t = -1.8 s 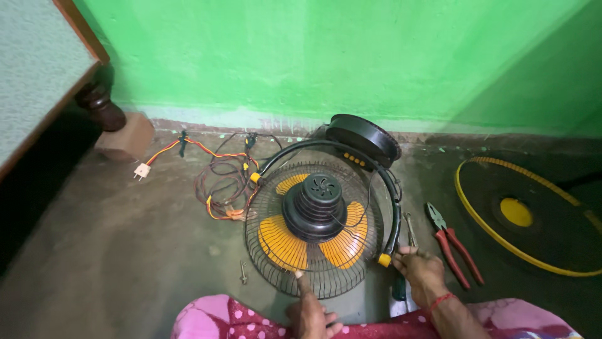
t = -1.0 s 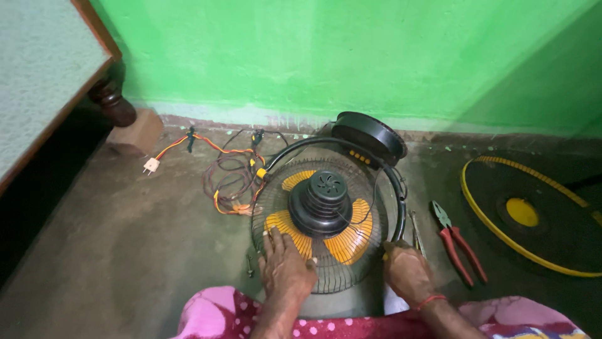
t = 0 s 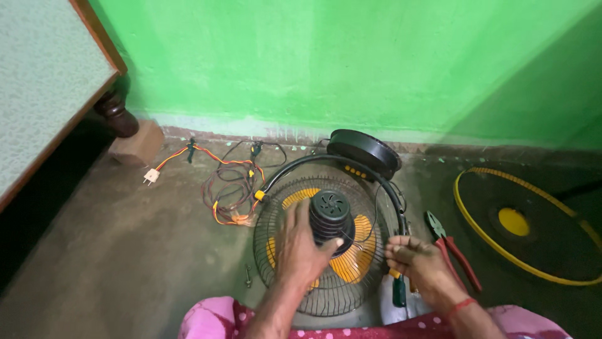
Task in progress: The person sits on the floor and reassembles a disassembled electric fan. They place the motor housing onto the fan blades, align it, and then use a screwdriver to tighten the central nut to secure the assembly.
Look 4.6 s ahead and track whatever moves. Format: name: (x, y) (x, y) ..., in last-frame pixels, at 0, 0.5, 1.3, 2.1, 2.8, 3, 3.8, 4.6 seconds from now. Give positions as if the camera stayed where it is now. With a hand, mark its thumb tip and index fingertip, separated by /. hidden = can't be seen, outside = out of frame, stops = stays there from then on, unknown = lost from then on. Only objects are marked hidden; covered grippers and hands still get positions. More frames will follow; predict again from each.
fan head with black motor housing, wire guard and yellow blades: (322, 237) (326, 231) (326, 230) (325, 228) (320, 231) (320, 230) (323, 232) (333, 230)
small metal screw: hidden (385, 241) (380, 247) (369, 238) (331, 203) hidden hidden hidden
left hand: (338, 243)/(304, 197) (337, 232)/(324, 187) (345, 224)/(322, 186) (346, 225)/(320, 186) (346, 225)/(318, 187) (346, 226)/(317, 186) (346, 225)/(317, 186) (408, 255)/(399, 218)
right hand: (396, 246)/(389, 243) (396, 243)/(387, 241) (389, 244)/(380, 245) (377, 237)/(373, 234) (337, 203)/(335, 198) (337, 202)/(333, 199) (356, 217)/(336, 203) (431, 250)/(432, 251)

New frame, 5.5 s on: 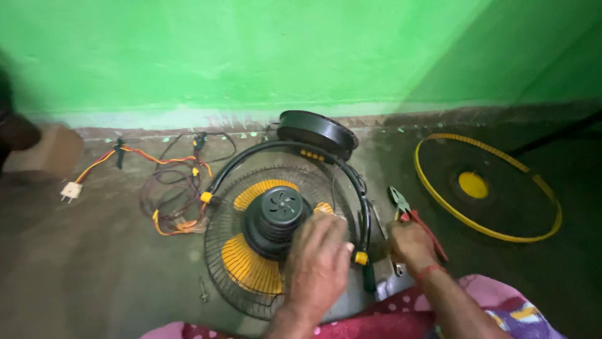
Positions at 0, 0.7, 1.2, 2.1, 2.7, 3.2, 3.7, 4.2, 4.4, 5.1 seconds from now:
fan head with black motor housing, wire guard and yellow blades: (277, 231) (265, 227) (264, 223) (267, 227) (266, 228) (265, 229) (262, 232) stops
small amber tester screwdriver: (395, 226) (241, 180) (213, 160) (211, 165) (172, 175) (200, 187) (188, 201) (187, 200) (190, 200) (180, 205)
left hand: (347, 245)/(341, 219) (281, 214)/(263, 182) (282, 214)/(265, 184) (283, 214)/(270, 194) (283, 214)/(268, 195) (281, 216)/(268, 192) (282, 215)/(267, 195) stops
right hand: (395, 248)/(396, 237) (318, 183)/(315, 171) (305, 175)/(304, 164) (300, 175)/(302, 163) (279, 173)/(280, 165) (278, 175)/(271, 164) (275, 175)/(278, 166) (277, 175)/(277, 166) (279, 173)/(282, 163) (271, 179)/(269, 171)

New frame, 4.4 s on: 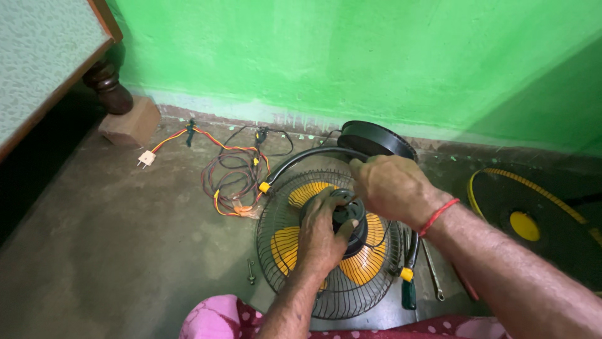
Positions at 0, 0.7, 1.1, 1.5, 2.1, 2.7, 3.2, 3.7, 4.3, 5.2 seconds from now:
right hand: (363, 185)/(365, 175) (356, 188)/(354, 181) (357, 185)/(353, 174) (366, 185)/(363, 178) (360, 186)/(364, 178) (364, 188)/(369, 187) (367, 187)/(368, 186) (358, 185)/(356, 181) (372, 191)/(354, 173) (359, 189)/(362, 171)

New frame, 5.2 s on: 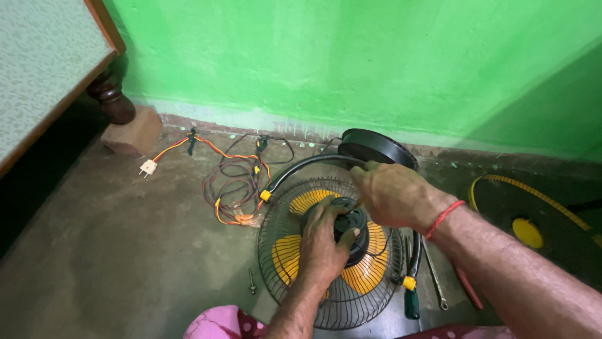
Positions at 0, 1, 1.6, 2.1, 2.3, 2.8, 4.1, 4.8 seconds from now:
fan head with black motor housing, wire guard and yellow blades: (334, 245) (333, 246) (334, 245) (333, 245) (333, 245) (333, 245) (343, 240) (345, 239)
small amber tester screwdriver: (361, 201) (357, 201) (357, 202) (356, 202) (358, 203) (364, 205) (399, 244) (399, 242)
left hand: (355, 234)/(343, 211) (356, 235)/(344, 210) (356, 235)/(344, 211) (355, 234)/(344, 209) (355, 234)/(344, 210) (354, 233)/(343, 211) (363, 238)/(346, 196) (365, 239)/(342, 192)
right hand: (360, 198)/(363, 180) (358, 196)/(356, 191) (362, 196)/(369, 192) (360, 196)/(365, 193) (359, 200)/(358, 190) (362, 206)/(375, 205) (410, 247)/(396, 251) (408, 241)/(398, 249)

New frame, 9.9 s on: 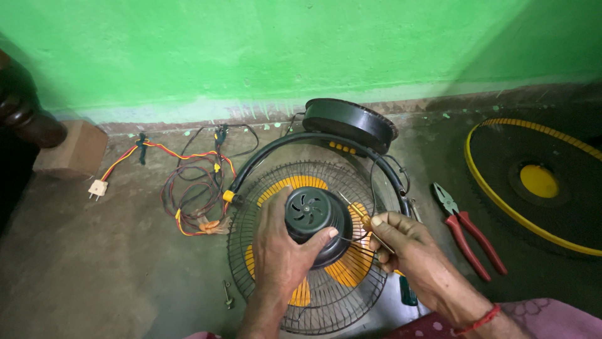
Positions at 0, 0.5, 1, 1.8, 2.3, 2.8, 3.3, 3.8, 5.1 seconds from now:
fan head with black motor housing, wire guard and yellow blades: (306, 236) (306, 236) (308, 236) (309, 234) (305, 236) (301, 239) (296, 242) stops
small amber tester screwdriver: (367, 221) (366, 222) (366, 221) (366, 220) (362, 219) (345, 230) (320, 224) (311, 216) (312, 215)
left hand: (333, 233)/(287, 186) (328, 239)/(284, 180) (329, 237)/(281, 183) (325, 235)/(283, 184) (325, 236)/(282, 182) (325, 236)/(281, 181) (327, 237)/(278, 180) (325, 236)/(276, 180) (320, 237)/(275, 181)
right hand: (375, 223)/(369, 234) (375, 222)/(368, 235) (374, 223)/(370, 233) (375, 222)/(370, 233) (377, 230)/(372, 218) (360, 243)/(352, 228) (325, 233)/(319, 219) (312, 220)/(310, 211) (322, 216)/(311, 209)

